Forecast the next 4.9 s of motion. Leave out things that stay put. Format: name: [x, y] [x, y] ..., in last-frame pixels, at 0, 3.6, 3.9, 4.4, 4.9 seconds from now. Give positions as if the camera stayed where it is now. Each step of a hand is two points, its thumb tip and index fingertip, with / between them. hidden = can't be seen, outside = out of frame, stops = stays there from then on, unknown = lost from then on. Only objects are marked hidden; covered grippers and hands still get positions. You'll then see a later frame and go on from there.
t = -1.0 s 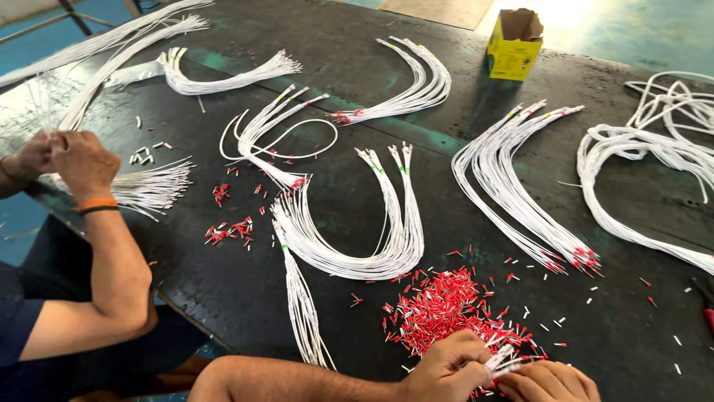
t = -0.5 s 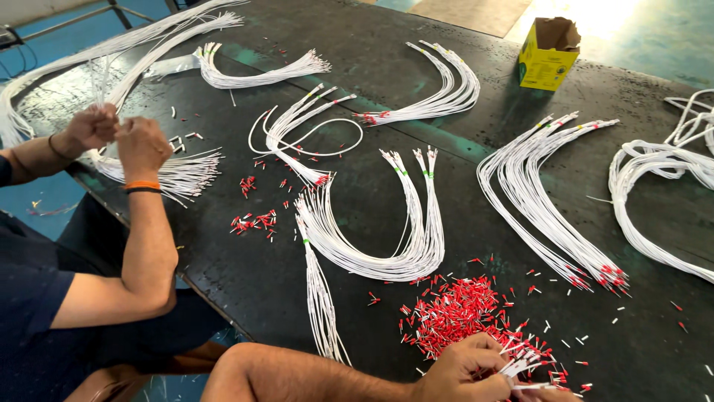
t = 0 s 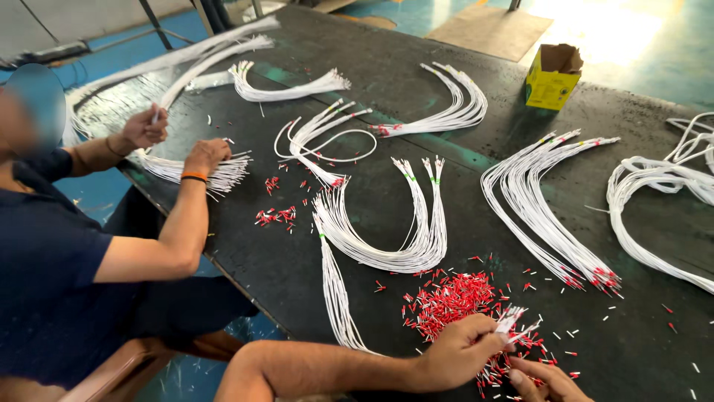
white wire bundle with green tape: [345, 328] [366, 349] [362, 351] [367, 347] [368, 350]
left hand: [502, 340]/[506, 347] [528, 374]/[528, 355] [518, 385]/[518, 373] [514, 393]/[522, 387] [520, 392]/[533, 387]
right hand: [507, 357]/[508, 350] [538, 340]/[541, 332] [592, 396]/[594, 384] [615, 400]/[613, 385] [622, 397]/[620, 383]

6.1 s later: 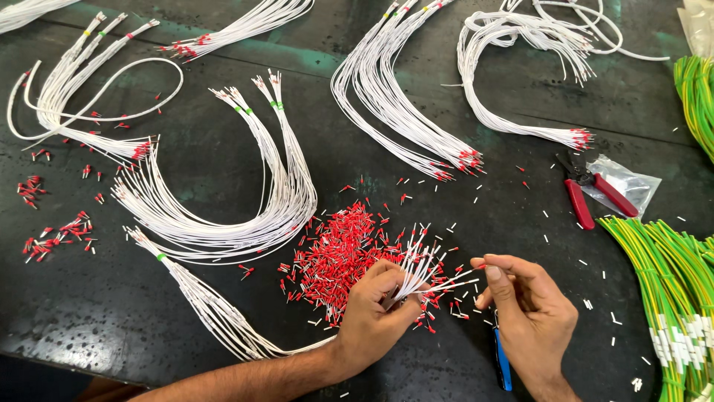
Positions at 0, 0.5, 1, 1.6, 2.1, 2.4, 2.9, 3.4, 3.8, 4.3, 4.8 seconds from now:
white wire bundle with green tape: [248, 344] [248, 344] [250, 343] [257, 337] [269, 323] [269, 325] [254, 343] [249, 342] [248, 343] [250, 344] [247, 348]
left hand: [417, 302]/[425, 291] [414, 298]/[422, 290] [409, 281]/[407, 274] [420, 279]/[419, 269] [427, 276]/[433, 270] [426, 273]/[430, 269] [417, 286]/[415, 273] [416, 282]/[410, 282] [415, 287]/[411, 287] stops
right hand: [492, 273]/[490, 258] [483, 273]/[475, 261] [446, 285]/[458, 249] [446, 283]/[450, 271] unknown

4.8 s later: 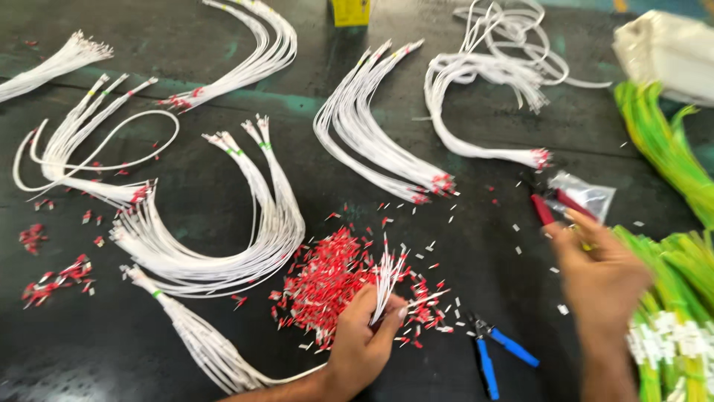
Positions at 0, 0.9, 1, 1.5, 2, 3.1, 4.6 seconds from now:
right hand: [542, 232]/[553, 217] [451, 277]/[446, 271] [451, 277]/[446, 270] [453, 279]/[447, 269] [447, 283]/[439, 272] [434, 290]/[427, 282] [420, 315]/[423, 290]

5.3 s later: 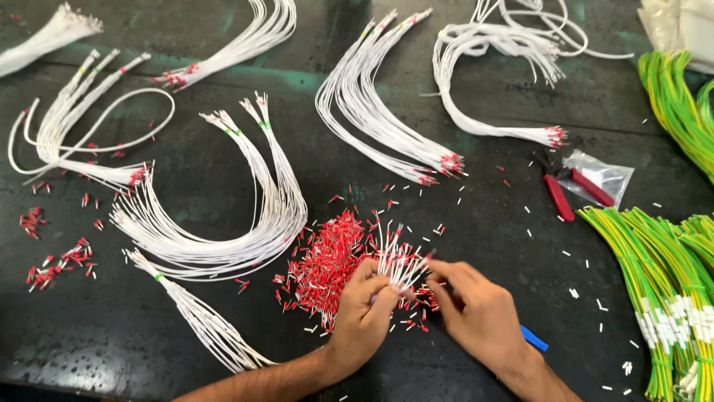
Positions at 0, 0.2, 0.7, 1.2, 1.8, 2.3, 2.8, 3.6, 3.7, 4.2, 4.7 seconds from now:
small red wire ferrule: hidden hidden [448, 265] [451, 267] [444, 262] [442, 262] [445, 268] [428, 252] stops
left hand: [394, 289]/[409, 294] [402, 292]/[412, 282] [411, 299]/[415, 284] [412, 302]/[417, 287] [411, 296]/[415, 286] [410, 293]/[410, 286] [410, 295]/[408, 293] [403, 287]/[402, 286] stops
right hand: [432, 286]/[431, 267] [445, 274]/[438, 259] [462, 266]/[453, 256] [466, 272]/[459, 257] [462, 270]/[467, 239] [444, 292]/[440, 278] [448, 289]/[447, 274] [448, 286]/[443, 256] [451, 279]/[444, 257] [454, 265]/[444, 257] [452, 268]/[443, 260]

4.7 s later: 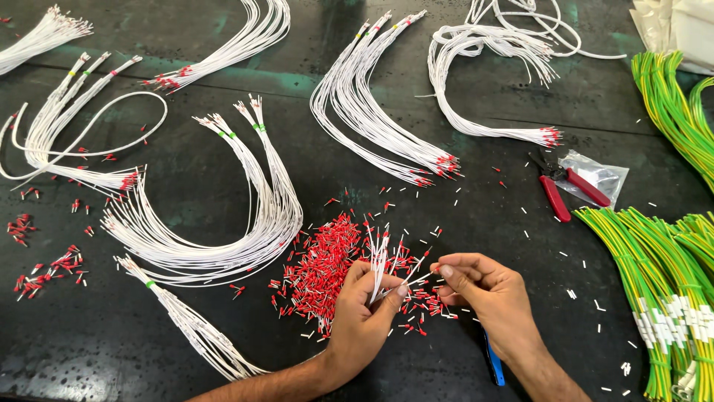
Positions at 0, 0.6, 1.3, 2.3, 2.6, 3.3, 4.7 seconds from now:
left hand: [402, 290]/[403, 291] [402, 289]/[401, 292] [410, 298]/[407, 294] [398, 286]/[398, 274] [395, 287]/[388, 283] [396, 292]/[405, 283] [406, 294]/[405, 293]
right hand: [449, 270]/[440, 261] [441, 283]/[434, 275] [446, 277]/[434, 260] [427, 303]/[426, 275] [416, 308]/[415, 297] [424, 295]/[419, 280] [440, 292]/[439, 283]

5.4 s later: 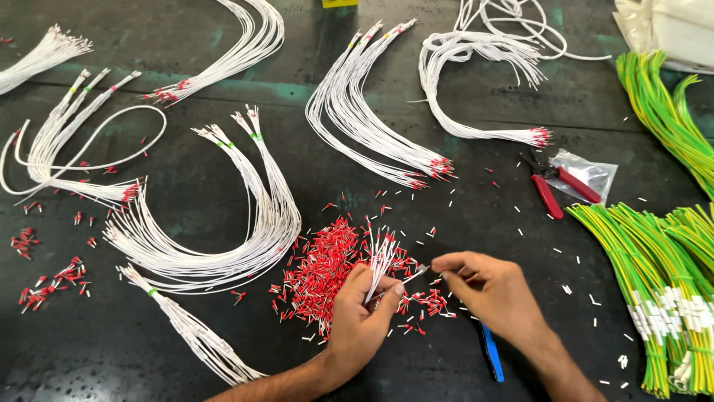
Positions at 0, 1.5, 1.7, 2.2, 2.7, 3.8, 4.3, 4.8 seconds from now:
small red wire ferrule: hidden [438, 266] [432, 269] [423, 281] hidden hidden hidden hidden
small red wire ferrule: hidden hidden hidden hidden hidden [444, 262] [437, 272] [437, 283]
left hand: [400, 291]/[398, 293] [403, 294]/[399, 298] [402, 294]/[399, 298] [403, 294]/[400, 298] [399, 290]/[392, 288] [404, 298]/[410, 283] [404, 296]/[406, 298] [403, 295]/[403, 293]
right hand: [445, 278]/[438, 261] [446, 267]/[440, 255] [443, 268]/[435, 263] [435, 278]/[426, 271] [423, 298]/[405, 277] [450, 264]/[442, 253] [443, 280]/[437, 267] [441, 292]/[435, 278]

